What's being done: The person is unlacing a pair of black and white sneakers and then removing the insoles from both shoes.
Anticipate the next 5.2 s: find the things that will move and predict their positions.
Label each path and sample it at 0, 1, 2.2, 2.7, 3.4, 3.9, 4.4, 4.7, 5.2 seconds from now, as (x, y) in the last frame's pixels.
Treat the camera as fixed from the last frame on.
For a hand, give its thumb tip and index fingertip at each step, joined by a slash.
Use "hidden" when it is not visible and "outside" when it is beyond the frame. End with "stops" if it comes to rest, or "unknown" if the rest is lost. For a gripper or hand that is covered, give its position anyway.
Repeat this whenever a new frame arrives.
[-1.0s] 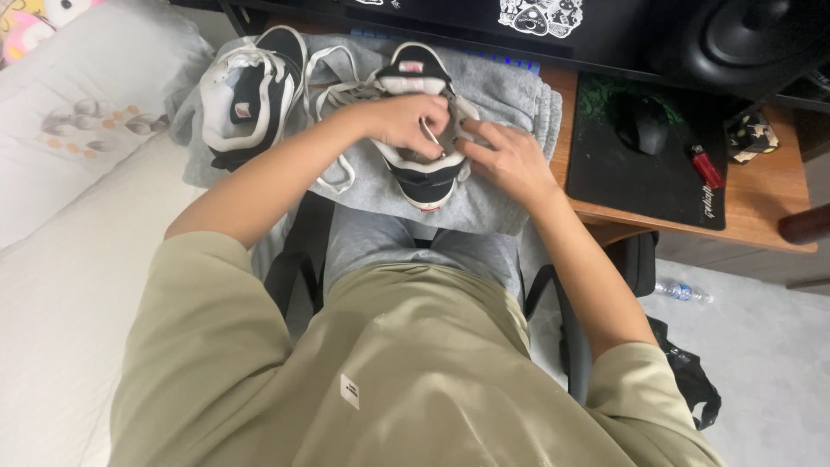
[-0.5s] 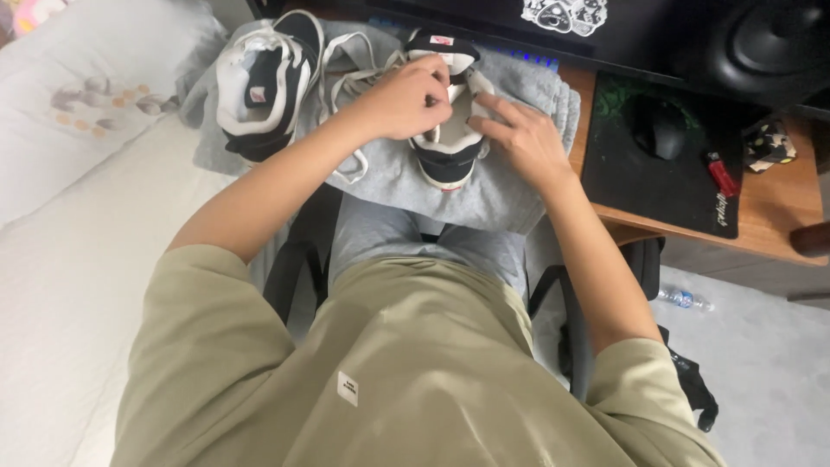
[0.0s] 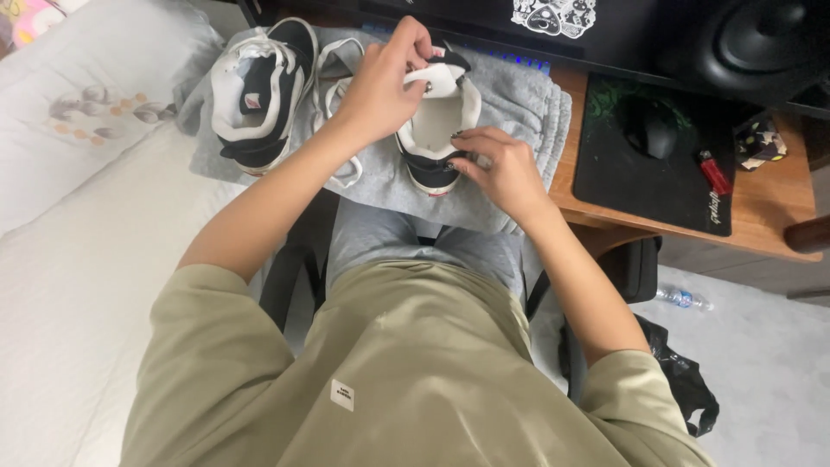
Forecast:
cream insole: (436, 125) (430, 179) (434, 159) (425, 164) (426, 152) (430, 171) (435, 196) (433, 197) (394, 146)
crumpled white wipe: hidden (477, 223) (417, 83) (425, 103) (427, 89) (438, 143) (474, 73) (451, 100) (389, 238)
left hand: (415, 81)/(424, 55) (432, 141)/(451, 145) (393, 127)/(451, 104) (373, 138)/(435, 122) (380, 119)/(440, 105) (379, 129)/(452, 118) (410, 149)/(470, 155) (410, 149)/(471, 161) (334, 103)/(430, 87)
right hand: (452, 164)/(454, 142) (446, 178)/(446, 183) (431, 135)/(410, 97) (471, 138)/(447, 128) (470, 133)/(445, 105) (495, 181)/(468, 159) (506, 119)/(494, 96) (474, 130)/(454, 111) (426, 259)/(397, 245)

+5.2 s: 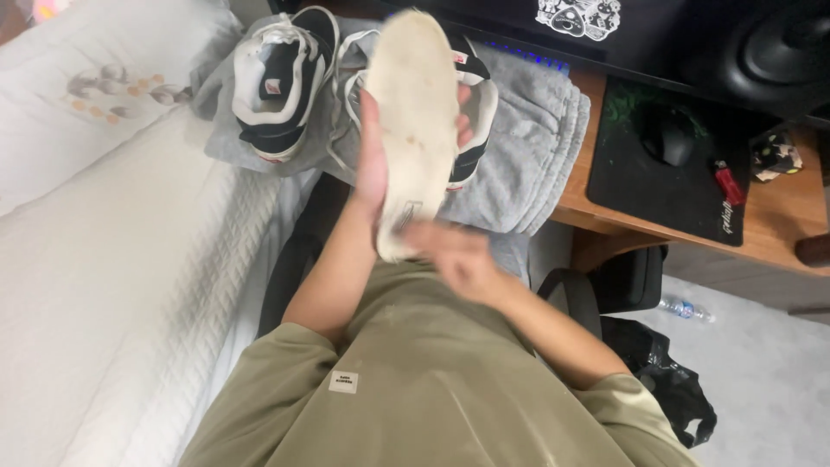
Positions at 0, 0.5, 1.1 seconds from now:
cream insole: (415, 137) (410, 129) (449, 162)
crumpled white wipe: (403, 230) (402, 220) (488, 185)
left hand: (360, 91)/(454, 82) (381, 94)/(422, 65) (466, 153)/(458, 108)
right hand: (439, 252)/(411, 237) (442, 246)/(413, 244) (471, 163)/(480, 137)

